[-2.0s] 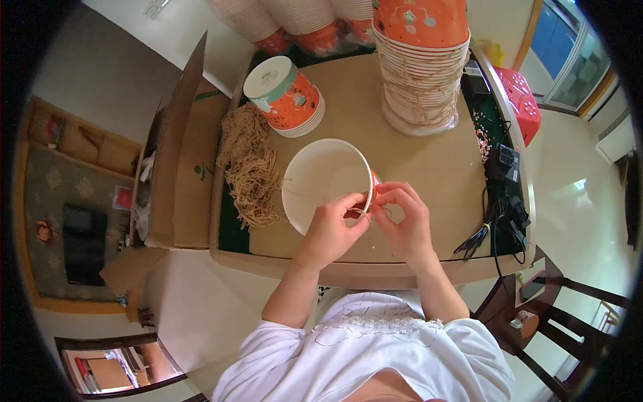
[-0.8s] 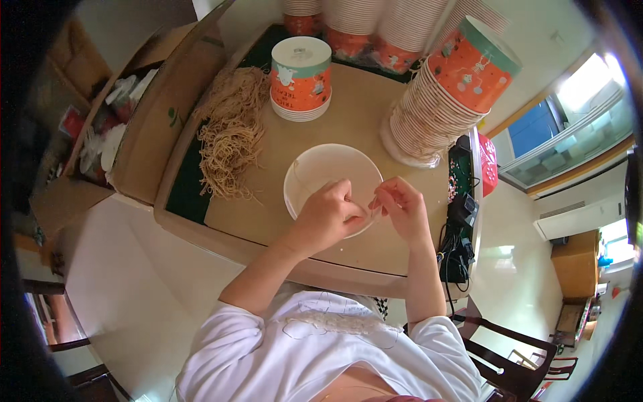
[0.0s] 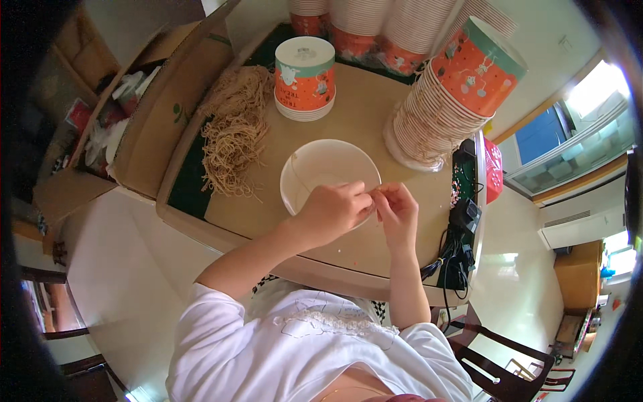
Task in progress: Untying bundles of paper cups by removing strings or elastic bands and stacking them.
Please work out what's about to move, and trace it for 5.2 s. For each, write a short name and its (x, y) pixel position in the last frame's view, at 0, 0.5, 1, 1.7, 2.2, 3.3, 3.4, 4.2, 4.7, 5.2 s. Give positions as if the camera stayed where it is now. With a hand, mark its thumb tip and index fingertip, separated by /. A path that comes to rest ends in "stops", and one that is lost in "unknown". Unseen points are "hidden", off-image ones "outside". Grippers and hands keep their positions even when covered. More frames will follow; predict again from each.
orange paper bucket: (329, 181) (327, 178) (321, 177) (322, 176) (323, 176) (332, 189) (331, 190) (334, 192) (341, 214) (348, 222)
piece of tan twine: (371, 195) (366, 193) (357, 196) (352, 198) (350, 194) (360, 195) (360, 196) (356, 199) (355, 218) (303, 241)
left hand: (364, 210)/(364, 206) (360, 193)/(361, 198) (355, 200)/(353, 197) (348, 193)/(348, 192) (343, 193)/(345, 192) (351, 196)/(352, 195) (353, 197)/(353, 195) (350, 203)/(346, 201) (346, 225)/(342, 226) (291, 214)/(290, 215)
right hand: (374, 194)/(372, 193) (369, 199)/(369, 194) (365, 201)/(365, 193) (358, 201)/(363, 195) (357, 202)/(357, 196) (362, 203)/(362, 200) (361, 203)/(362, 201) (367, 204)/(371, 201) (364, 215)/(368, 209) (388, 194)/(392, 193)

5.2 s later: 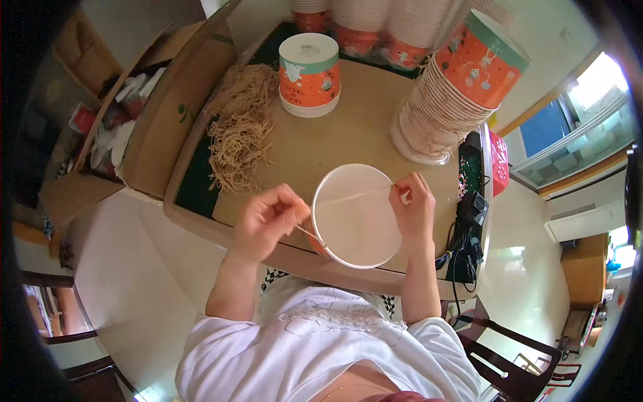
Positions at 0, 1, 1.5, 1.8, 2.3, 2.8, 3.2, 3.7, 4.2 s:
orange paper bucket: (357, 216) (346, 229) (349, 235) (354, 233) (430, 85) outside (486, 54) (485, 53) (458, 37)
piece of tan twine: (313, 235) (286, 229) (345, 176) (299, 220) (412, 131) (549, 22) hidden hidden hidden
left hand: (301, 209)/(301, 209) (314, 183)/(314, 183) (328, 171)/(327, 173) (321, 199)/(319, 198) (395, 61)/(388, 30) outside (484, 146)/(500, 145) (491, 373)/(475, 368) outside
right hand: (397, 188)/(400, 187) (386, 172)/(373, 172) (379, 195)/(381, 182) (381, 195)/(375, 190) (497, 110)/(500, 65) unknown

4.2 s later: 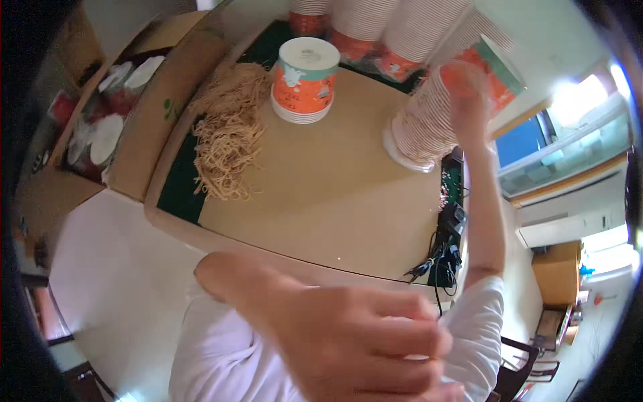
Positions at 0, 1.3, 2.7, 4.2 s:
short stack of orange paper buckets: (304, 80) (331, 136) (345, 78) (346, 88)
orange paper bucket: hidden hidden (334, 201) (349, 190)
left hand: (432, 398)/(443, 395) (336, 139)/(331, 137) (319, 170)/(311, 158) (331, 145)/(323, 144)
right hand: (454, 84)/(447, 66) (419, 149)/(418, 136) (380, 79)/(377, 75) (386, 81)/(392, 77)

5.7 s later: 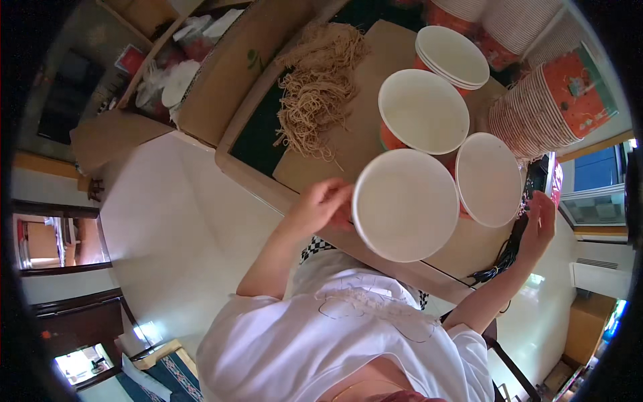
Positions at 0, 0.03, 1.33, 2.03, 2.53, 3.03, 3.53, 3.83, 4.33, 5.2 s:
orange paper bucket: (404, 205) (408, 206) (434, 209) (434, 209) (434, 209) (434, 209) (406, 216) (409, 202) (409, 209) (407, 200)
piece of tan twine: hidden hidden hidden (443, 261) (428, 259) (413, 252) (410, 280) (416, 244) (428, 237) (432, 232)
left hand: (349, 186)/(351, 193) (352, 186)/(353, 193) (326, 88)/(325, 84) (419, 264)/(441, 257) (422, 255)/(404, 251) (407, 251)/(405, 249) (374, 262)/(378, 260) (400, 248)/(408, 238) (407, 244)/(417, 235) (429, 229)/(426, 235)
right hand: (532, 200)/(533, 194) (531, 203)/(532, 196) (523, 247)/(526, 240) (438, 269)/(460, 253) (417, 263)/(426, 257) (418, 258)/(423, 255) (426, 283)/(432, 280) (421, 255)/(432, 252) (423, 249)/(437, 249) (423, 294)/(429, 280)

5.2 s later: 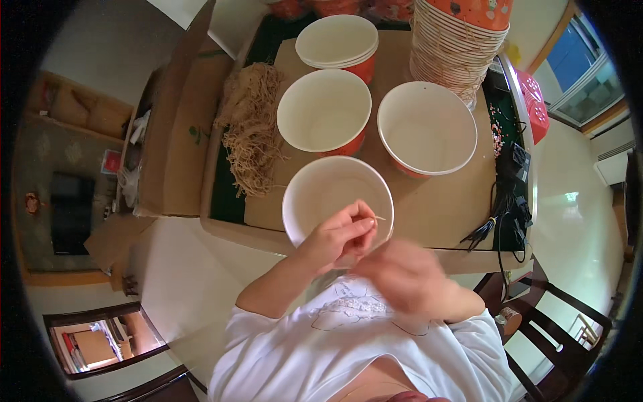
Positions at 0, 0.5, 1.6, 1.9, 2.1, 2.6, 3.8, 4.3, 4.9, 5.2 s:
orange paper bucket: (337, 201) (340, 200) (339, 200) (340, 200) (339, 201) (340, 202) (338, 209) (337, 201) (349, 203) (350, 203)
left hand: (370, 218)/(372, 224) (370, 217)/(368, 216) (379, 217)/(375, 216) (377, 216)/(373, 214) (376, 213)/(371, 211) (372, 209)/(369, 208) (383, 225)/(386, 227) (372, 226)/(369, 224) (376, 234)/(375, 231) (382, 233)/(378, 231)
right hand: (376, 284)/(363, 271) (379, 218)/(382, 211) (407, 208)/(401, 203) (398, 222)/(395, 216) (411, 216)/(413, 205) (393, 243)/(395, 237) (373, 259)/(371, 248) (371, 221)/(379, 211) (382, 242)/(384, 230) (387, 234)/(388, 224)

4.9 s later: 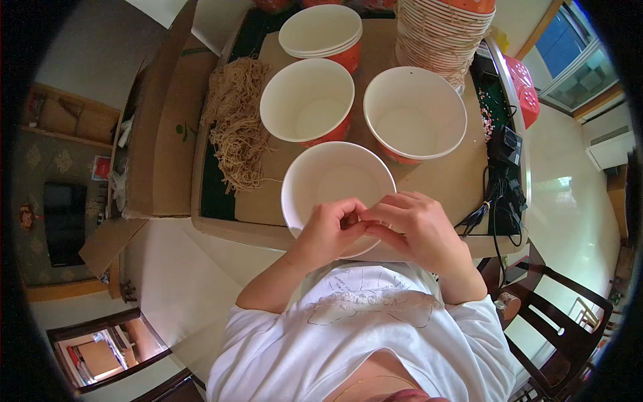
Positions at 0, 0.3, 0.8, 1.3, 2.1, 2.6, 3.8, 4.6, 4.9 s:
orange paper bucket: (338, 193) (339, 192) (339, 185) (341, 184) (333, 186) (332, 188) (324, 187) stops
piece of tan twine: (362, 218) (370, 215) (378, 231) (375, 204) (366, 210) (362, 210) (358, 210) (355, 213) (349, 209)
left hand: (368, 223)/(366, 220) (374, 222)/(369, 220) (365, 248)/(360, 238) (362, 220)/(369, 214) (357, 209)/(359, 215) (357, 208)/(358, 216) (354, 215)/(356, 214) (350, 209)/(353, 206) (342, 203)/(345, 201)
right hand: (373, 231)/(375, 218) (378, 222)/(378, 212) (381, 206)/(385, 203) (381, 204)/(379, 198) (373, 219)/(375, 212) (367, 220)/(371, 214) (367, 217)/(369, 204) (365, 213)/(368, 210) (356, 221)/(361, 206)

